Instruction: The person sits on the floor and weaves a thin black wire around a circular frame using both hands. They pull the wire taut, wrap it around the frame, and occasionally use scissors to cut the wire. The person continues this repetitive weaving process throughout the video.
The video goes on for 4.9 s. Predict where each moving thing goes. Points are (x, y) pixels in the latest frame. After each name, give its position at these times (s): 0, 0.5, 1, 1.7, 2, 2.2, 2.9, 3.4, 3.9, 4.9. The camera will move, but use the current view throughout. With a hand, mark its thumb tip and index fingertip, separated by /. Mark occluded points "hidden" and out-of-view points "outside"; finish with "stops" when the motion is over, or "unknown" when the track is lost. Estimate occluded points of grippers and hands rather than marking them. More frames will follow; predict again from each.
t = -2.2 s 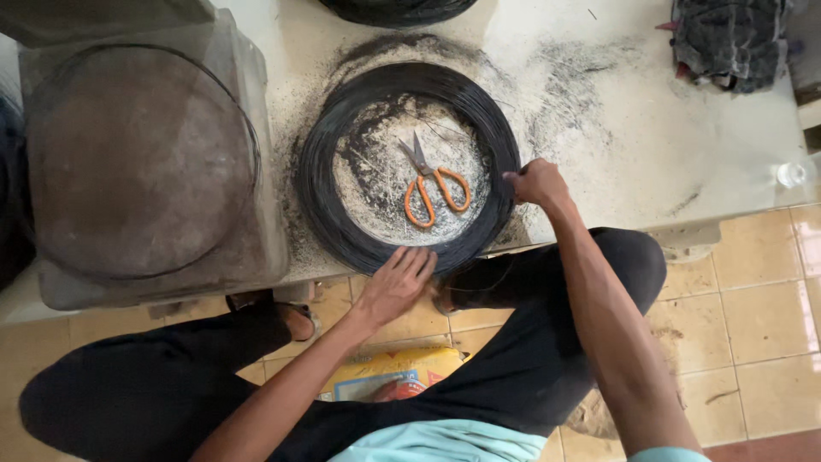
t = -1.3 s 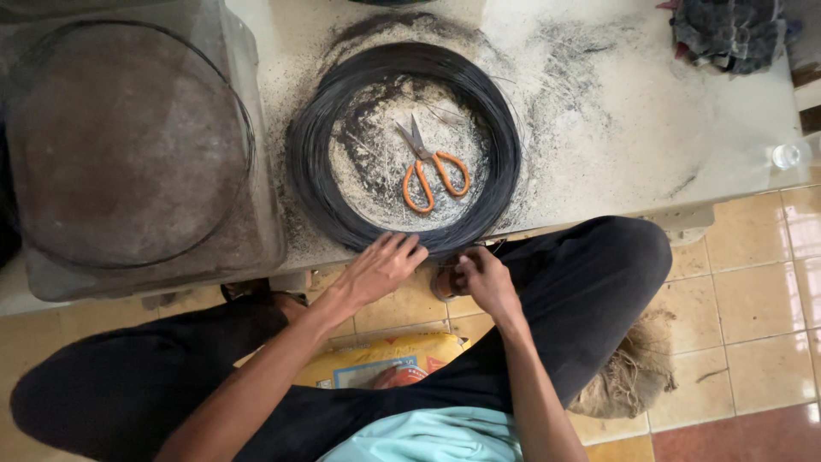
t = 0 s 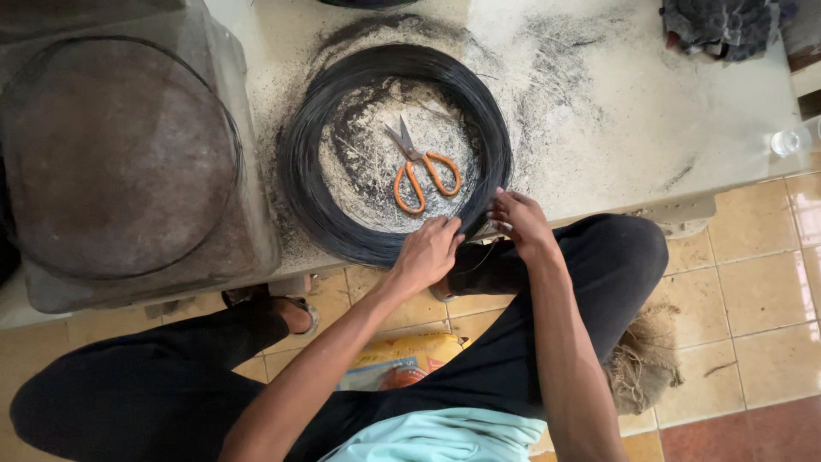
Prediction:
left hand: (462, 241)/(455, 235) (463, 226)/(454, 223) (468, 243)/(455, 243) (460, 243)/(448, 242) (465, 251)/(449, 241) (464, 251)/(449, 215) (384, 78)/(368, 49) (377, 72)/(378, 69) (362, 74)/(367, 71) (367, 74)/(342, 52)
right hand: (496, 189)/(495, 195) (543, 156)/(504, 166) (531, 71)/(510, 113) (464, 75)/(477, 107) (479, 109)/(480, 110) (480, 107)/(482, 103) (476, 99)/(476, 93) (487, 73)/(503, 36) (389, 63)/(388, 59) (371, 78)/(385, 83)

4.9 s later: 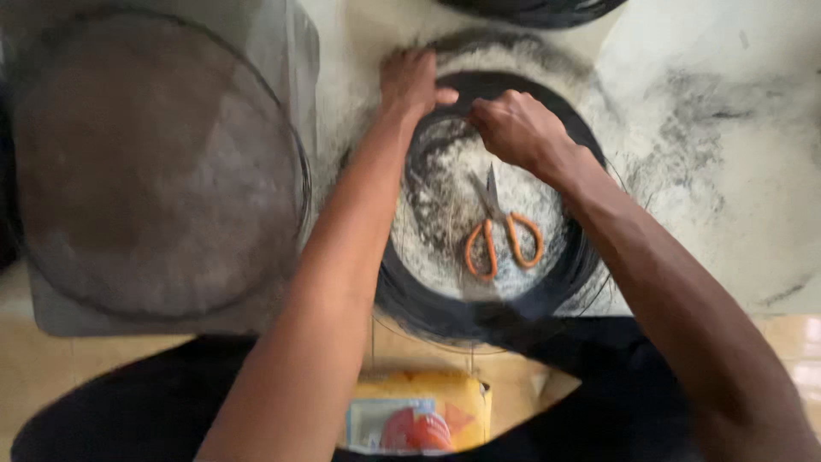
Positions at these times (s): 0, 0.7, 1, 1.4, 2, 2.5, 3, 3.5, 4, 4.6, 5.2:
loose bunch of thin black wire strands: (494, 205) (490, 216) (490, 217) (488, 252) (512, 284) (563, 354) (554, 335) (585, 298) (650, 251) (678, 194) (626, 241)
left hand: (455, 93)/(429, 58) (410, 131)/(413, 129) (406, 143)/(413, 150) (404, 141)/(415, 153) (362, 136)/(374, 150) (362, 140)/(315, 131) (515, 330)/(529, 314) (465, 378)/(479, 393) (488, 334)/(503, 348) (517, 293)/(538, 299) (452, 362)/(449, 366)
right hand: (471, 119)/(486, 126) (511, 91)/(531, 108) (505, 140)/(523, 53) (434, 384)/(428, 329) outside/(498, 439) (610, 414)/(582, 396) (656, 449)/(688, 425) (737, 341)/(677, 318) (777, 287)/(744, 279) outside/(819, 243) outside/(802, 286)

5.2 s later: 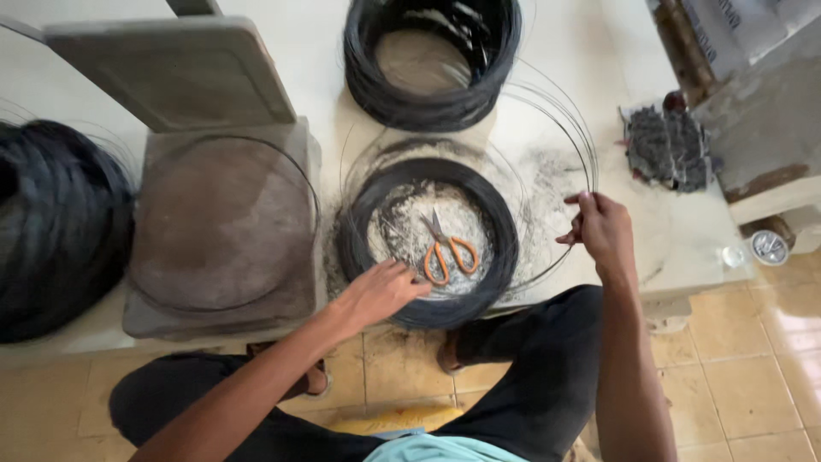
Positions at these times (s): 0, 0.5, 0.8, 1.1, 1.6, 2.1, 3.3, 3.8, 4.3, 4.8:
loose bunch of thin black wire strands: (481, 193) (501, 200) (478, 209) (456, 211) (446, 205) (424, 198) (499, 187) (444, 198) (390, 202) (334, 217)
left hand: (413, 290)/(411, 291) (428, 305)/(425, 307) (411, 299)/(407, 303) (395, 297)/(394, 299) (387, 294)/(383, 298) (361, 279)/(357, 287) (387, 270)/(389, 277) (361, 275)/(362, 275) (326, 295)/(331, 293) (275, 306)/(275, 299)
right hand: (586, 195)/(567, 202) (620, 220)/(609, 215) (595, 236)/(580, 229) (558, 216)/(549, 221) (557, 202)/(545, 207) (503, 196)/(521, 183) (617, 179)/(602, 206) (531, 181)/(530, 189) (478, 175)/(482, 176) (412, 180)/(421, 186)

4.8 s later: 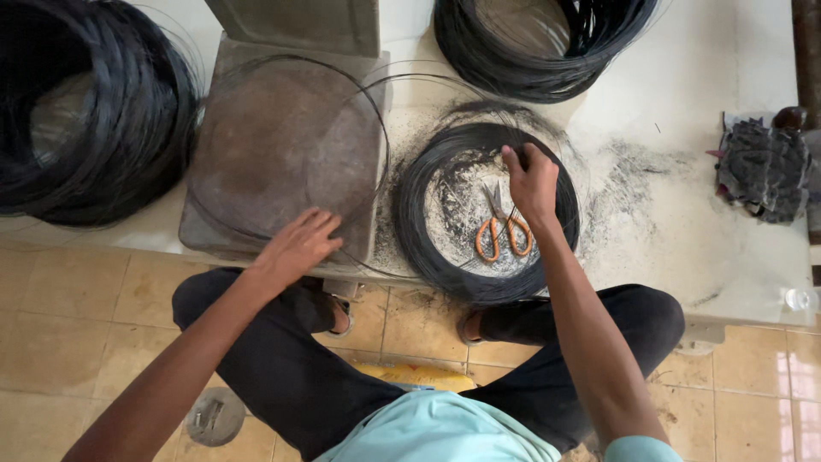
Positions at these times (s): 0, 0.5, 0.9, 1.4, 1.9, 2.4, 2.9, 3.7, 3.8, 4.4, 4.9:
loose bunch of thin black wire strands: (413, 173) (422, 182) (431, 174) (414, 160) (417, 160) (407, 162) (403, 168) (396, 164) (398, 165) (396, 171) (393, 173)
left hand: (336, 251)/(337, 243) (543, 236)/(520, 210) (530, 222)/(532, 220) (510, 199)/(512, 197) (513, 189)/(513, 186) (508, 193)/(509, 190) (507, 202)/(507, 200) (504, 201)/(506, 193) (507, 207)/(509, 198) (490, 230)/(489, 205) (478, 232)/(479, 216)
right hand: (504, 152)/(511, 161) (508, 151)/(510, 160) (566, 140)/(520, 163) (602, 173)/(594, 174) (617, 200)/(613, 196) (448, 327)/(447, 299) (467, 315)/(452, 304) (490, 272)/(481, 262) (494, 260)/(495, 252) (485, 258)/(507, 259) (508, 257)/(530, 242)

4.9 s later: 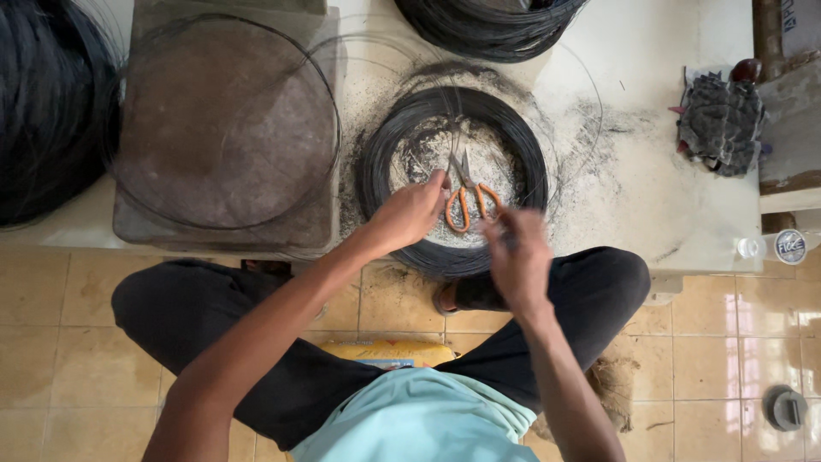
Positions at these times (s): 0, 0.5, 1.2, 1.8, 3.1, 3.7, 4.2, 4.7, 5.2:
orange-handled scissors: (468, 194) (468, 194) (468, 194) (468, 194) (468, 191) (442, 198) (440, 257) (449, 287) (440, 263)
loose bunch of thin black wire strands: (349, 144) (337, 140) (332, 137) (335, 141) (338, 148) (340, 148) (338, 151) stops
left hand: (444, 202)/(445, 186) (438, 197)/(441, 195) (437, 195)/(431, 199) (435, 214)/(426, 209) (430, 227)/(426, 227) (429, 228)/(429, 215) (430, 230)/(423, 225) (427, 219)/(426, 219) (427, 237)/(427, 221)
right hand: (477, 227)/(498, 210) (624, 125)/(615, 137) (692, 164)/(683, 166) (494, 237)/(510, 199) (468, 214)/(480, 208) (429, 206)/(453, 212) (430, 290)/(425, 282) (440, 308)/(432, 314) (421, 260)/(421, 304)

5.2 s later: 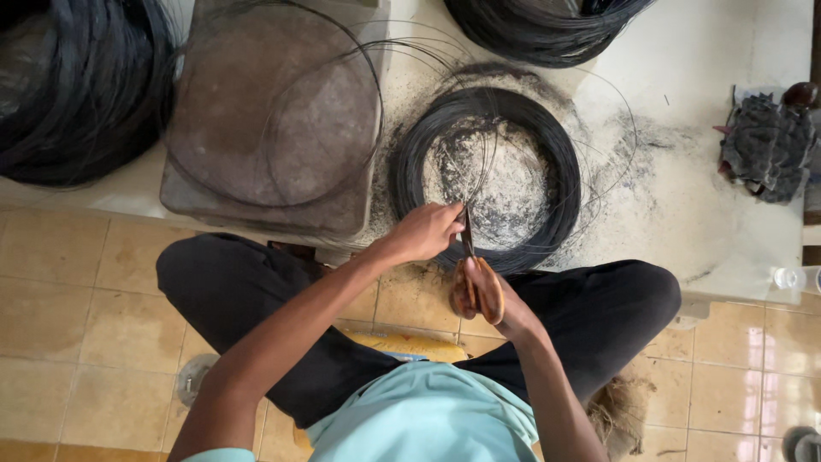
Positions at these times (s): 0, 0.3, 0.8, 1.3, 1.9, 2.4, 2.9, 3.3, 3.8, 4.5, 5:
orange-handled scissors: (471, 261) (470, 260) (483, 254) (488, 207) stops
loose bunch of thin black wire strands: (378, 145) (378, 146) (379, 142) (384, 148) (395, 159) (410, 153) (427, 144) (363, 124) (299, 138) (301, 139) (305, 137)
left hand: (461, 234)/(461, 219) (461, 234)/(459, 229) (461, 225)/(454, 224) (468, 234)/(467, 219) (391, 226)/(394, 218) (376, 228)/(375, 228) (358, 243)/(381, 216) (316, 242)/(339, 215) (333, 242)/(335, 226) (333, 248)/(338, 222) (361, 239)/(358, 228)
right hand: (458, 254)/(454, 297) (451, 259)/(451, 299) (460, 251)/(463, 292) (498, 193)/(487, 201) (499, 185)/(489, 186) (518, 160)/(505, 162) (546, 132)/(537, 129) (471, 80)/(468, 80) (386, 122)/(384, 95) (365, 239)/(356, 222) (367, 238)/(366, 222)

